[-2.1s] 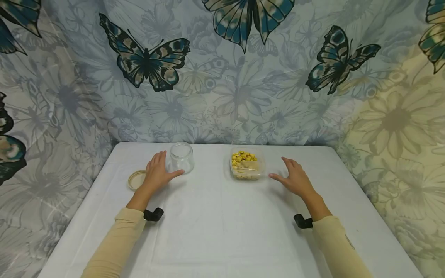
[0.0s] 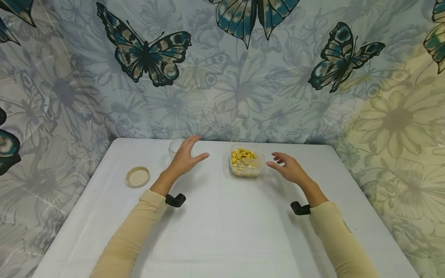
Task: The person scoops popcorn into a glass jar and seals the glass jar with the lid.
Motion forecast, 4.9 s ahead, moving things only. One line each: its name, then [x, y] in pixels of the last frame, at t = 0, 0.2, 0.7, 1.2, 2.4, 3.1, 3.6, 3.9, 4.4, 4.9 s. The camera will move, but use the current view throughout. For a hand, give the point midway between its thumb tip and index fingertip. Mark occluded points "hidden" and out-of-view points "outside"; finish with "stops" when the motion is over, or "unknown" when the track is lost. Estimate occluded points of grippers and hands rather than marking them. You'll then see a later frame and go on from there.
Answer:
translucent plastic scoop: [252, 162] [252, 162] [252, 162] [252, 162] [258, 161] [261, 157] [256, 160] [253, 161] stops
left hand: [210, 146] [214, 146] [226, 153] [233, 156] [240, 160] stops
right hand: [276, 158] [276, 159] [275, 162] [275, 162] [284, 154] [281, 146] [275, 154] stops

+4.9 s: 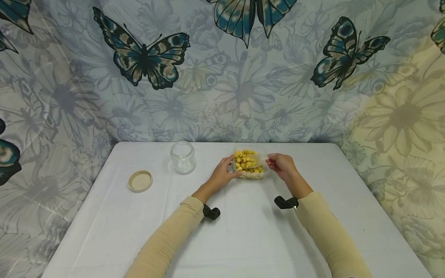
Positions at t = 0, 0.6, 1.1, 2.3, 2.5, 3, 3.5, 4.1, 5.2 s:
translucent plastic scoop: [254, 161] [254, 159] [253, 159] [256, 157] [255, 157] [256, 156] [253, 154] [249, 151] [238, 143]
right hand: [275, 155] [280, 156] [284, 156] [287, 153] [287, 153] [286, 151] [284, 150] [280, 145] [266, 137]

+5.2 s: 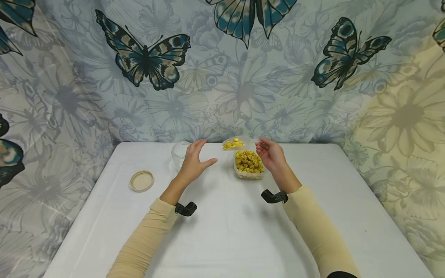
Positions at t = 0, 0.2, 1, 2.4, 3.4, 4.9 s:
translucent plastic scoop: [238, 144] [235, 142] [219, 141] [205, 142] stops
left hand: [217, 150] [213, 148] [192, 148] [186, 152] stops
right hand: [267, 137] [264, 137] [247, 136] [231, 134] [225, 127] [230, 133]

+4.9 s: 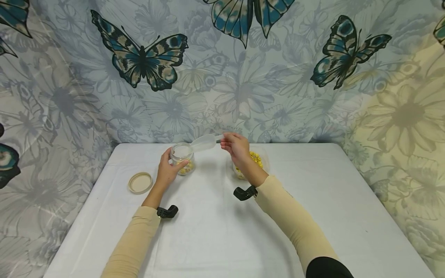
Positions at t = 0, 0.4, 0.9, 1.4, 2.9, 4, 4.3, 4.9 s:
translucent plastic scoop: [205, 142] [207, 141] [211, 139] [216, 137] [254, 137] [268, 148] [266, 152] [263, 153]
left hand: [185, 154] [186, 154] [184, 154] [183, 149] [220, 149] [237, 161] [243, 163] [244, 163]
right hand: [229, 133] [233, 132] [237, 129] [243, 127] [283, 128] [289, 136] [284, 139] [278, 139]

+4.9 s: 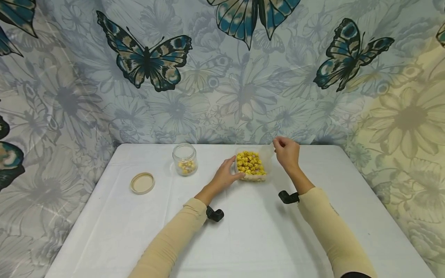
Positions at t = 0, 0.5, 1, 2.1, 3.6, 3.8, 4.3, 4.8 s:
translucent plastic scoop: [265, 154] [261, 155] [257, 160] stops
right hand: [281, 140] [280, 140] [275, 150] [274, 153] [284, 155] [285, 155] stops

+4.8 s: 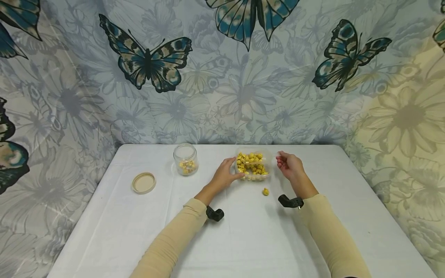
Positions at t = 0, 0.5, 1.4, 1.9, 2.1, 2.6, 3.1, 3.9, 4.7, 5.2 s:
translucent plastic scoop: [257, 158] [255, 156] [252, 151] [248, 148] [247, 147] [242, 144] [237, 141] [223, 138] [210, 142] [208, 144]
left hand: [247, 165] [246, 165] [239, 158] [234, 156] [233, 155] [227, 152] [220, 148] [203, 146] [188, 149] [187, 153]
right hand: [286, 152] [285, 150] [280, 143] [277, 141] [276, 140] [271, 137] [266, 133] [251, 132] [239, 136] [235, 137]

